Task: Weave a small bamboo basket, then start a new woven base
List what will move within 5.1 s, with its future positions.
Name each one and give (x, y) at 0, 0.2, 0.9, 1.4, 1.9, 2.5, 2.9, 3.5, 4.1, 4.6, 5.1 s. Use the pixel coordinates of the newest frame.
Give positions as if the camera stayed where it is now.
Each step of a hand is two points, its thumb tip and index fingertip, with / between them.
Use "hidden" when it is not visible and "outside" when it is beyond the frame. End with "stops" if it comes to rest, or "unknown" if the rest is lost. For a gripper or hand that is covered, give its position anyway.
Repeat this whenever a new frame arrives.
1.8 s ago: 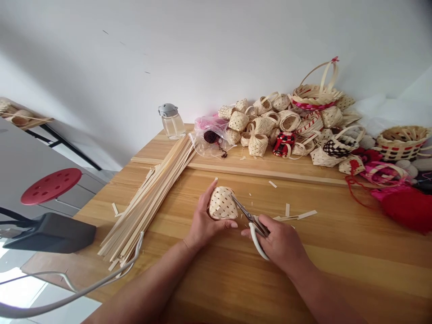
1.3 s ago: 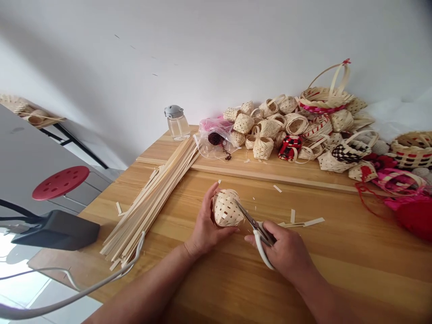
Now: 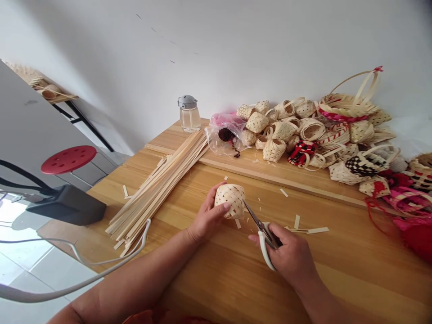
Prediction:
small round woven bamboo basket: (229, 200) (230, 199) (231, 199) (232, 201) (232, 202) (236, 207) (244, 216) (251, 232) (253, 230) (253, 230) (250, 231)
white-handled scissors: (261, 229) (261, 228) (263, 228) (267, 226) (264, 228) (307, 214) (368, 264) (376, 274) stops
left hand: (230, 204)/(225, 181) (228, 201)/(226, 181) (241, 217)/(228, 181) (234, 209)/(227, 183) (242, 221)/(228, 181) (244, 230)/(234, 190) (246, 241)/(243, 198) (249, 255)/(253, 208) (253, 254)/(254, 209) (248, 237)/(251, 207) (249, 248)/(251, 207)
right hand: (253, 236)/(268, 243) (256, 233)/(268, 241) (253, 235)/(270, 243) (258, 232)/(274, 243) (257, 232)/(272, 243) (304, 219)/(310, 226) (365, 271)/(376, 282) (252, 245)/(252, 212) (250, 247)/(257, 218) (251, 240)/(258, 220) (264, 231)/(258, 217)

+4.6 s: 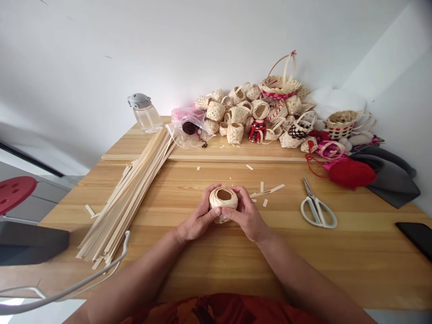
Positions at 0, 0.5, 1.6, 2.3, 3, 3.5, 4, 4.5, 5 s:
left hand: (220, 209)/(220, 185) (221, 215)/(219, 185) (218, 209)/(220, 200) (221, 214)/(211, 184) (223, 213)/(217, 185) (226, 218)/(217, 186) (229, 215)/(218, 180) (198, 191)/(200, 175) (203, 190)/(204, 181)
right hand: (222, 209)/(226, 193) (231, 199)/(227, 191) (224, 207)/(226, 187) (228, 208)/(229, 186) (226, 203)/(225, 187) (219, 213)/(228, 181) (221, 212)/(227, 181) (243, 197)/(240, 178) (244, 190)/(242, 193)

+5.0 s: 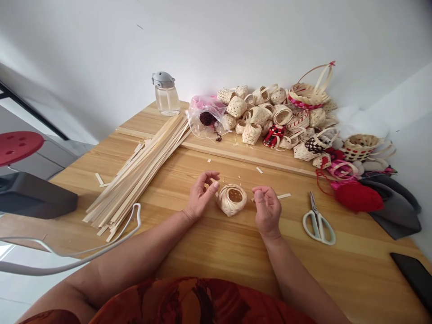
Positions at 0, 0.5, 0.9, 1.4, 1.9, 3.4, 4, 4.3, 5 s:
small round woven bamboo basket: (232, 199) (230, 199) (230, 203) (218, 185) (214, 193) (225, 202) (226, 200) (222, 200) (220, 200)
short bamboo offcuts: (282, 196) (282, 196) (282, 196) (282, 196) (186, 180) (191, 184) stops
left hand: (218, 183)/(218, 174) (237, 221)/(232, 182) (236, 217)/(231, 187) (217, 189)/(213, 169) (217, 210)/(209, 170) (230, 235)/(223, 181) (231, 239)/(223, 179) (229, 239)/(220, 179) (231, 238)/(218, 177)
right hand: (258, 191)/(253, 193) (245, 205)/(246, 209) (249, 199)/(249, 203) (280, 189)/(279, 185) (222, 176)/(223, 163) (224, 143)/(228, 136) (221, 140)/(229, 136) (197, 151)/(201, 142) (196, 147)/(200, 140)

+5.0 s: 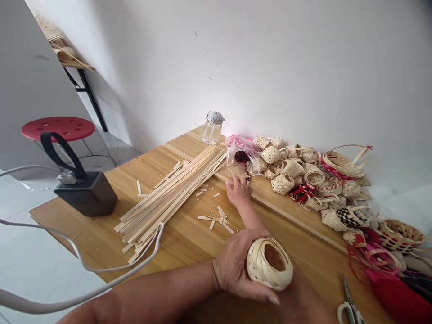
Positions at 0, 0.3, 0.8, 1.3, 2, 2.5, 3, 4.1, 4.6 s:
small round woven bamboo basket: (269, 264) (269, 263) (270, 268) (280, 297) (275, 281) (272, 270) (271, 269) stops
short bamboo offcuts: (217, 219) (217, 219) (217, 219) (217, 219) (200, 199) (200, 192) stops
left hand: (282, 322)/(269, 235) (281, 322)/(267, 234) outside/(268, 237) outside/(279, 258) outside/(271, 244) outside/(267, 238) outside/(266, 236) outside/(264, 233) outside/(264, 232)
right hand: (229, 182)/(232, 176) (226, 190)/(226, 181) (224, 193)/(225, 184) (234, 216)/(234, 229) (201, 204)/(197, 212) (217, 183)/(212, 196) (238, 180)/(234, 182) (217, 182)/(213, 185) (221, 175)/(215, 177)

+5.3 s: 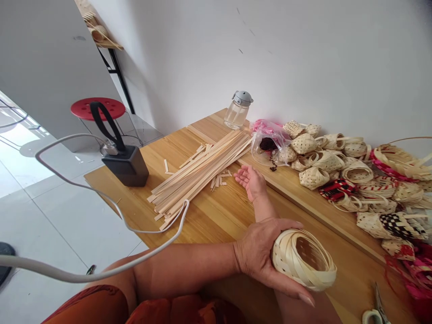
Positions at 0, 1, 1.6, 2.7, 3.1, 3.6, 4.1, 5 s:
small round woven bamboo basket: (304, 260) (279, 220) (324, 240) (311, 240) (300, 228) (305, 238) (306, 242) (300, 236)
left hand: (307, 320)/(297, 225) (280, 214)/(274, 202) (290, 231)/(284, 222) (316, 264)/(309, 219) (301, 229)/(292, 213) (304, 239)/(294, 220) (307, 254)/(298, 217) (305, 266)/(318, 222)

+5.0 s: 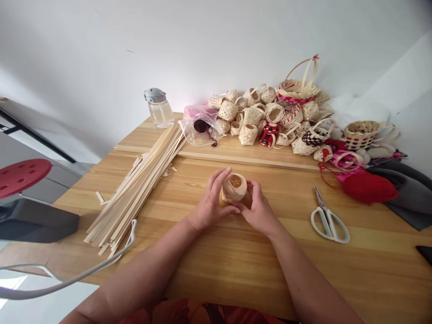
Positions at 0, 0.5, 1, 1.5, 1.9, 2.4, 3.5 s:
small round woven bamboo basket: (234, 188) (234, 190) (236, 191) (239, 195) (241, 194) (236, 198) (236, 200)
left hand: (242, 209)/(232, 170) (238, 209)/(231, 172) (236, 200)/(230, 172) (235, 193)/(236, 179) (240, 191)/(235, 172) (229, 186)/(235, 180) (231, 191)/(232, 179)
right hand: (234, 203)/(244, 181) (234, 205)/(244, 177) (234, 206)/(241, 178) (241, 194)/(244, 176) (245, 191)/(251, 174) (244, 192)/(241, 182) (244, 191)/(241, 183)

